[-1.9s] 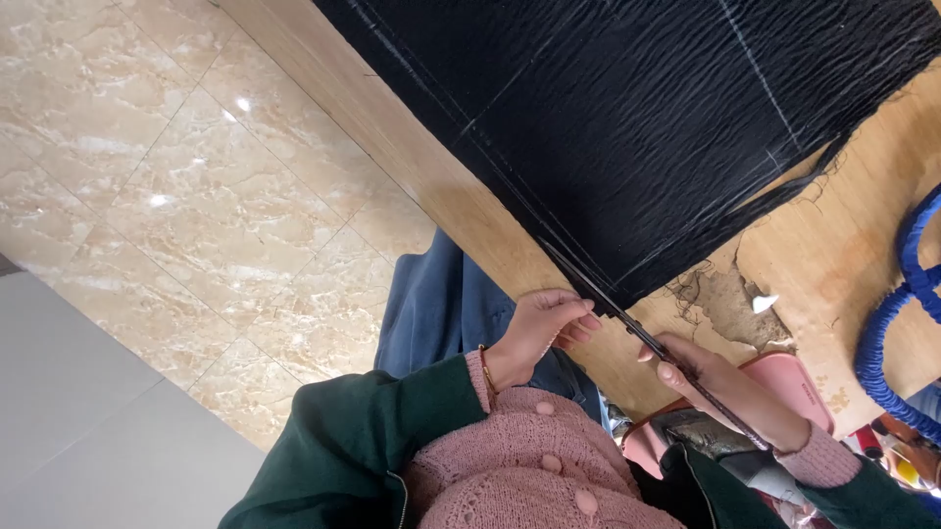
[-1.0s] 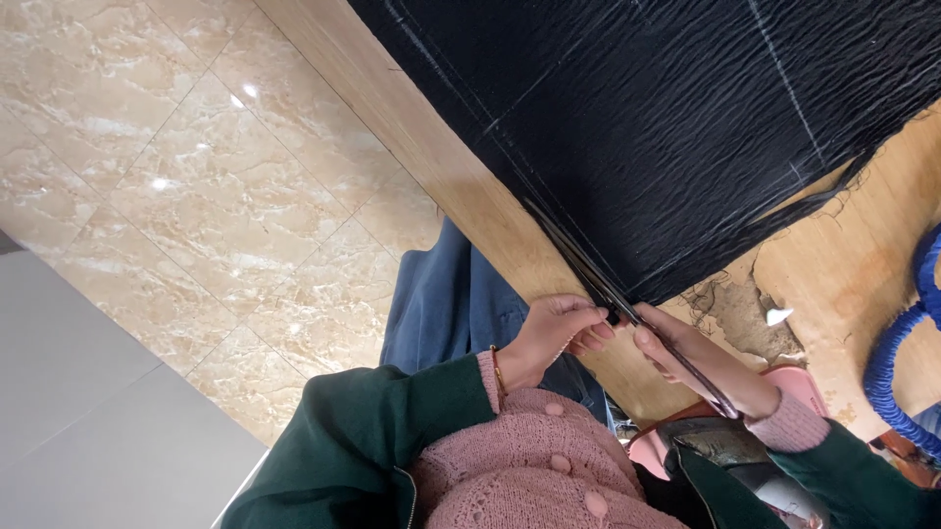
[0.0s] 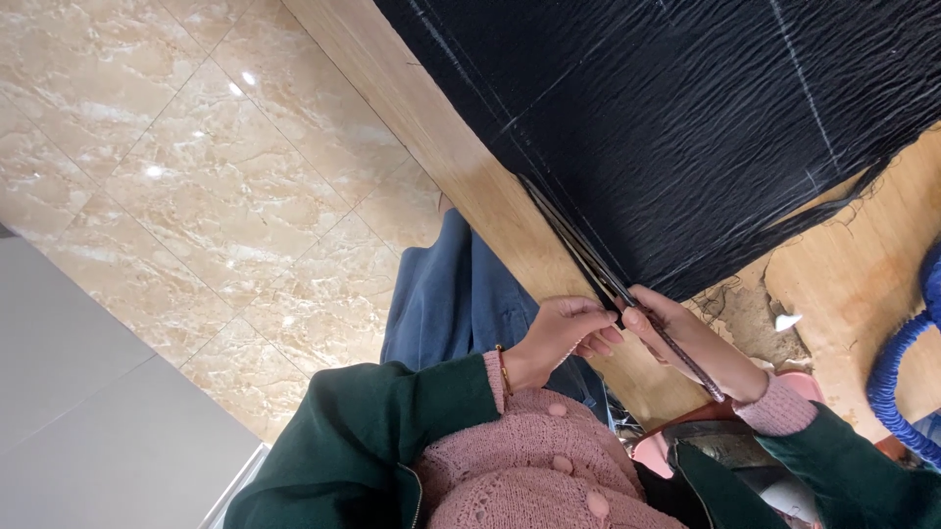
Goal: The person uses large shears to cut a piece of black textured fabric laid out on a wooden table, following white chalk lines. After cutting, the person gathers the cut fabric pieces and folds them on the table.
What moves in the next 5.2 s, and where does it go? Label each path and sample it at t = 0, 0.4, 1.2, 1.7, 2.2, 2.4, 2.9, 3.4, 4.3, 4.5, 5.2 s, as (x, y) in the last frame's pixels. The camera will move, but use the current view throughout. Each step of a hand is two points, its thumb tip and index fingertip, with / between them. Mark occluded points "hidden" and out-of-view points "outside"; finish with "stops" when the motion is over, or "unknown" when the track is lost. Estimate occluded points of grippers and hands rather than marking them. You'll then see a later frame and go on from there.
large tailor's shears: (620, 294) (698, 334) (668, 365) (629, 326) (646, 344) (665, 368) (655, 360) (646, 334) (651, 329) (646, 323) (647, 320)
thin black fabric strip: (606, 306) (549, 260) (502, 178) (499, 173) (493, 168) (496, 168) (497, 168) (497, 170) (499, 172) (498, 172) (508, 182)
left hand: (615, 316)/(619, 320) (552, 296)/(545, 299) (517, 205)/(506, 198) (500, 200)/(501, 201) (526, 225)/(536, 201) (538, 230)/(538, 195) (548, 248)/(545, 203) (540, 248)/(536, 213) (522, 244)/(517, 214) (521, 247)/(517, 215) (504, 207)/(508, 184)
right hand: (623, 307)/(617, 322) (727, 381)/(681, 350) (704, 398)/(647, 375) (657, 347)/(601, 330) (680, 381)/(633, 358) (696, 400)/(662, 369) (685, 388)/(638, 362) (661, 363)/(624, 332) (657, 355)/(633, 337) (659, 352)/(627, 330) (653, 344)/(627, 331)

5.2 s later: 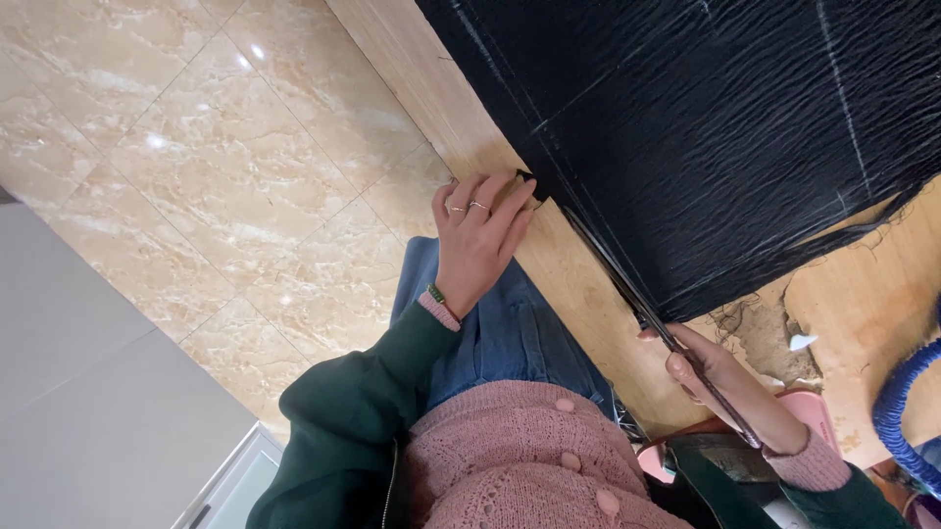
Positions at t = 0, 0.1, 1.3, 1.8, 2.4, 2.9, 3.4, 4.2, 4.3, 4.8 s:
large tailor's shears: (659, 328) (654, 321) (647, 309) (638, 297) (629, 286) (623, 280) (605, 254) (585, 223) (583, 219) (564, 192)
thin black fabric strip: (529, 181) (531, 184) (535, 214) (529, 210) (531, 210) (530, 208) (534, 193) (528, 180) (528, 179) (520, 173)
left hand: (523, 207)/(530, 183) (524, 210)/(528, 194) (552, 202)/(543, 203) (543, 200)/(546, 203) (542, 201)/(544, 201) (541, 204)/(544, 204) (541, 202)/(540, 204) (533, 199)/(531, 203) (530, 202)/(529, 204) (526, 206)/(525, 212)
right hand: (664, 352)/(637, 337) (664, 350)/(632, 332) (655, 337)/(625, 323) (649, 321)/(609, 304) (635, 308)/(602, 301) (629, 294)/(604, 302) (612, 268)/(589, 288) (595, 234)/(580, 263) (594, 230)/(585, 265) (571, 204)/(577, 240)

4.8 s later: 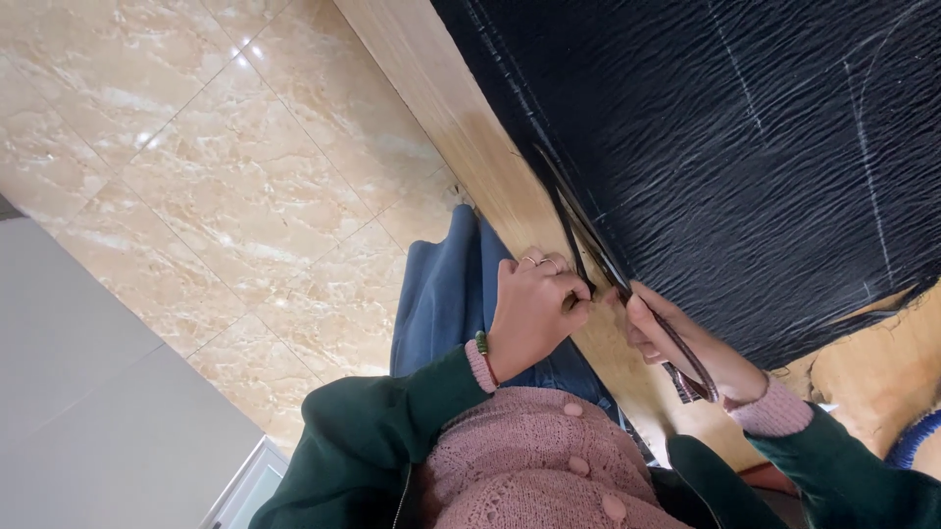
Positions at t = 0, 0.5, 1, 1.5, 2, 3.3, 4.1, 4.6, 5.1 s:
large tailor's shears: (619, 282) (610, 262) (593, 239) (594, 251) (598, 253) (576, 220) (550, 166) (519, 119) (496, 69)
thin black fabric strip: (579, 264) (568, 252) (557, 238) (524, 200) (494, 171) (492, 124) (484, 106) (479, 100) (473, 87)
left hand: (585, 296)/(583, 301) (578, 292)/(578, 301) (575, 293)/(571, 301) (482, 168)/(495, 173) (471, 137)/(474, 136) (495, 124)/(498, 134) (481, 132)/(488, 148) (482, 142)/(484, 155) (481, 139)/(466, 156)
right hand: (628, 297)/(629, 327) (618, 281)/(623, 314) (596, 249)/(604, 290) (614, 282)/(578, 257) (623, 277)/(602, 233) (581, 243)/(565, 216) (556, 176)/(562, 158) (526, 126)/(495, 126) (496, 57)/(476, 98)

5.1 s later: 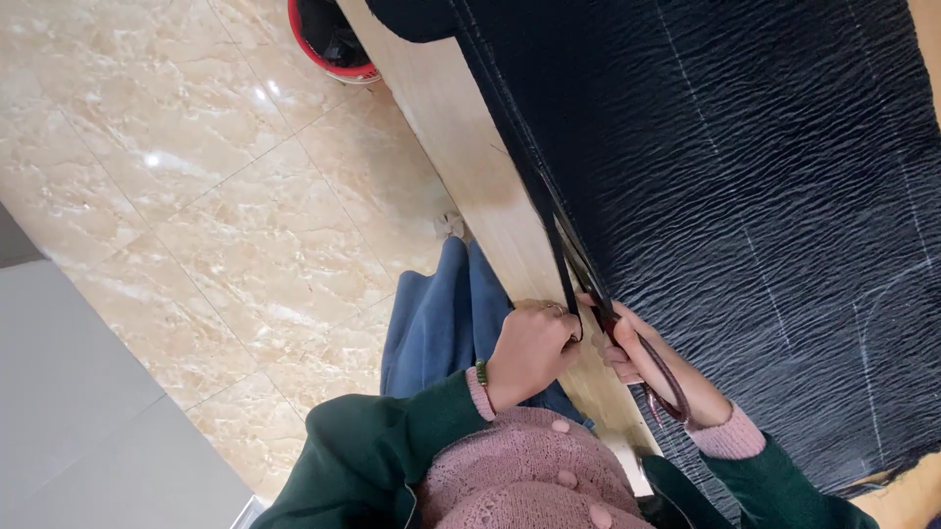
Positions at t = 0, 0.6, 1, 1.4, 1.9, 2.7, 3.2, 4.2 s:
large tailor's shears: (603, 304) (592, 277) (588, 261) (576, 236) (559, 201) (536, 173) (536, 171) (527, 164)
thin black fabric strip: (568, 289) (562, 278) (559, 273) (554, 270) (550, 260) (542, 256) (466, 90) (485, 120)
wide black fabric offcut: (416, 15) (416, 15) (416, 15) (416, 15) (416, 15) (416, 15) (416, 15) outside
left hand: (572, 333)/(558, 345) (573, 341)/(560, 344) (572, 341)/(559, 343) (568, 340)/(556, 344) (567, 341)/(563, 341) (561, 350)/(554, 351) (541, 139)/(540, 125) (428, 66)/(428, 50)
right hand: (614, 313)/(575, 308) (601, 282)/(570, 278) (601, 272)/(567, 279) (584, 246)/(553, 249) (564, 212)/(532, 209) (541, 180)/(510, 200) (546, 176)/(526, 210) (533, 176)/(502, 182)

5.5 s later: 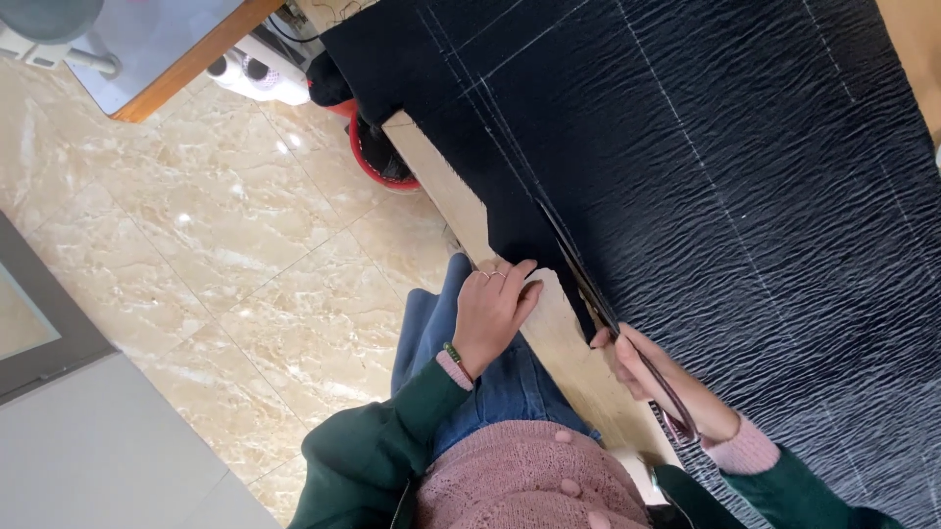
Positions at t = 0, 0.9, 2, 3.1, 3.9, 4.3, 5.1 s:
large tailor's shears: (607, 316) (586, 279) (552, 210) (538, 186) (526, 177) (645, 334) (604, 424)
thin black fabric strip: (582, 317) (582, 317) (582, 317) (582, 317) (582, 317) (582, 317) (520, 300)
wide black fabric offcut: (473, 165) (464, 158) (460, 143) (459, 146) (455, 143) (457, 150) (459, 151)
left hand: (537, 281)/(532, 264) (538, 280)/(534, 258) (533, 283)/(535, 258) (531, 282)/(530, 263) (530, 278)/(524, 258) (523, 264)/(515, 249) (522, 323)/(519, 322)
right hand: (614, 341)/(584, 350) (597, 290)/(585, 323) (549, 219)/(562, 259) (536, 196)/(542, 237) (540, 182)/(532, 232) (664, 374)/(606, 359) (637, 462)/(579, 437)

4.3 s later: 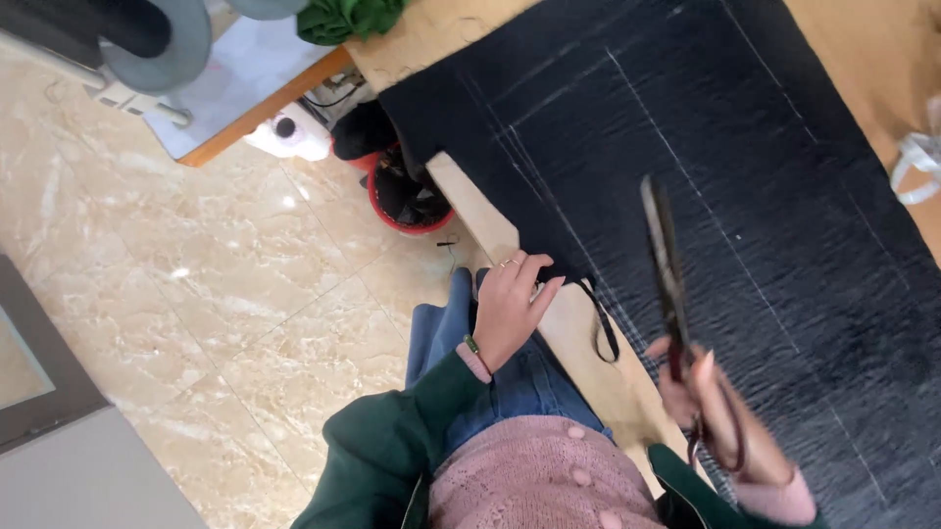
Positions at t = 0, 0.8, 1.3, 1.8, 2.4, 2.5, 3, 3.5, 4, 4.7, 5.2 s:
large tailor's shears: (678, 326) (640, 427) (612, 385) (630, 378) (546, 358) (548, 370) (515, 400) (467, 309) (415, 230) (421, 135) (426, 136)
thin black fabric strip: (604, 326) (554, 318) (531, 318) (391, 193) hidden hidden hidden hidden hidden hidden hidden
wide black fabric offcut: (493, 184) (494, 184) (494, 184) (494, 184) (494, 184) (498, 187) (473, 144) (426, 96) (435, 106) (432, 91) (436, 98)
left hand: (559, 276)/(550, 264) (557, 334)/(553, 333) (533, 330)/(529, 331) (403, 199)/(399, 198) (434, 208)/(441, 221) (512, 259)/(505, 242) (439, 85)/(456, 97) (472, 164)/(456, 139) (432, 85)/(431, 95) stops
right hand: (700, 358)/(642, 355) (677, 458)/(616, 444) (632, 409)/(586, 413) (656, 426)/(601, 394) (542, 395)/(519, 356) (543, 405)/(521, 365) (502, 421)/(499, 384) (456, 336)/(449, 307) (419, 249)/(410, 234) (412, 136)/(398, 133) (413, 137)/(388, 144)

